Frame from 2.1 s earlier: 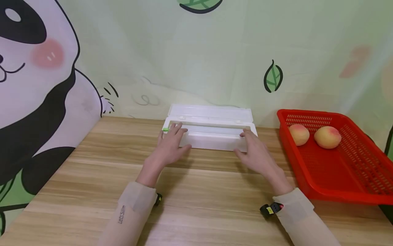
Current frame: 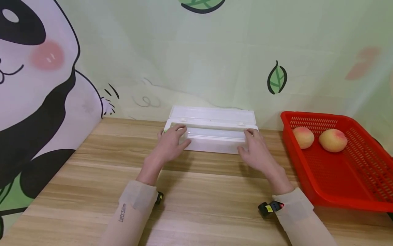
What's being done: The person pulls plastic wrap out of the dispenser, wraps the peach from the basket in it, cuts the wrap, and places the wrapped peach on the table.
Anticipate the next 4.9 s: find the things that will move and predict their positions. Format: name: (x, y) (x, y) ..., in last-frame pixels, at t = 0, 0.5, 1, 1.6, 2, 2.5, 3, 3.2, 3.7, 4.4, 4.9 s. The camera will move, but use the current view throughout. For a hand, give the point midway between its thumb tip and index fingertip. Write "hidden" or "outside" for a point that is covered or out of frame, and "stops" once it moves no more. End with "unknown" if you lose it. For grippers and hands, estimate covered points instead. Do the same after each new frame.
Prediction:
left hand: (187, 132) (188, 130) (187, 128) (186, 124) (182, 122) (180, 123) (179, 124) (180, 124) (179, 123) stops
right hand: (237, 137) (241, 133) (240, 132) (242, 129) (243, 128) (243, 127) (242, 128) (243, 128) (244, 126) (246, 125) (247, 122)

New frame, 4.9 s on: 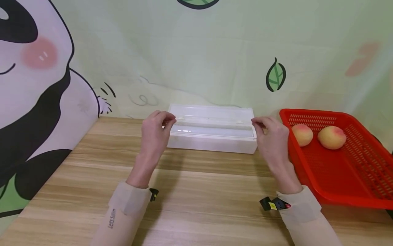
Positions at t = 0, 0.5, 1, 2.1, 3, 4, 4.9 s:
clear plastic wrap: (213, 126) (213, 125) (213, 126) (213, 127) (214, 129) (213, 138) (213, 153)
left hand: (175, 120) (173, 118) (172, 117) (169, 119) (166, 123) (165, 141) (169, 166)
right hand: (246, 120) (247, 120) (250, 119) (255, 122) (259, 124) (259, 145) (253, 170)

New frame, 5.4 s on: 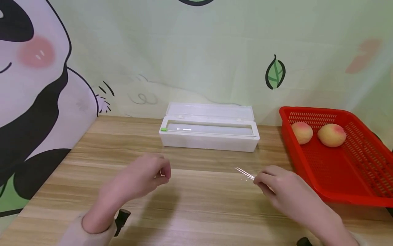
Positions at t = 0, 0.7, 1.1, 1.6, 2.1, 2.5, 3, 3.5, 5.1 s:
clear plastic wrap: (211, 157) (210, 162) (210, 164) stops
left hand: (168, 175) (169, 183) (168, 185) (171, 187) (170, 191) (175, 188) (176, 181) (174, 187) (179, 181)
right hand: (249, 181) (243, 189) (243, 195) (243, 198) (245, 205) (248, 194) (282, 148) (296, 130) (287, 134)

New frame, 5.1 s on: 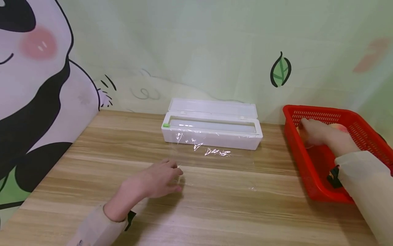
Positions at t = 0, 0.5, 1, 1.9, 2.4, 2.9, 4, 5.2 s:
clear plastic wrap: (212, 163) (212, 163) (212, 163) (212, 163) (212, 163) (212, 163) (212, 163) (212, 152)
yellow-pink peach: (305, 135) hidden hidden (310, 124) (282, 137) (249, 161) (211, 173) (216, 172)
left hand: (181, 177) (180, 177) (180, 177) (182, 175) (184, 173) (191, 169) (197, 168) (214, 172)

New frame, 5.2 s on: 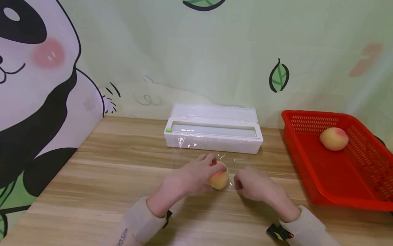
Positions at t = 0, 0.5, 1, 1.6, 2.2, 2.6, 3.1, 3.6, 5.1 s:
clear plastic wrap: (214, 156) (215, 152) (214, 149) (215, 147) (215, 147) (217, 146) (220, 145) (219, 145) (214, 145)
yellow-pink peach: (218, 176) (219, 172) (219, 169) (219, 166) (220, 163) (219, 160) (218, 157) (216, 154) (213, 147)
left hand: (216, 176) (217, 172) (218, 170) (216, 162) (215, 160) (215, 157) (214, 154) (212, 149) (210, 139)
right hand: (235, 184) (233, 175) (232, 171) (231, 169) (235, 169) (229, 168) (218, 169) (218, 166) (216, 158)

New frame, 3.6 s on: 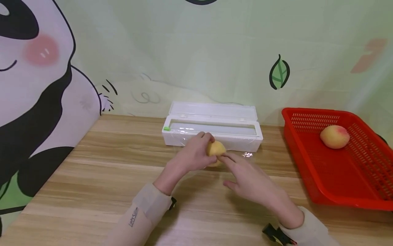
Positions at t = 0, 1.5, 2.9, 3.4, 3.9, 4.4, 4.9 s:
clear plastic wrap: (217, 143) (212, 145) (208, 140) (211, 140) (213, 140) stops
yellow-pink peach: (215, 152) (211, 146) (211, 140) (211, 140) (213, 140) (213, 138) (213, 136)
left hand: (211, 147) (208, 138) (194, 133) (208, 137) (208, 140) (208, 137) (208, 136)
right hand: (216, 165) (214, 156) (213, 146) (213, 145) (220, 140) (224, 148) (218, 140)

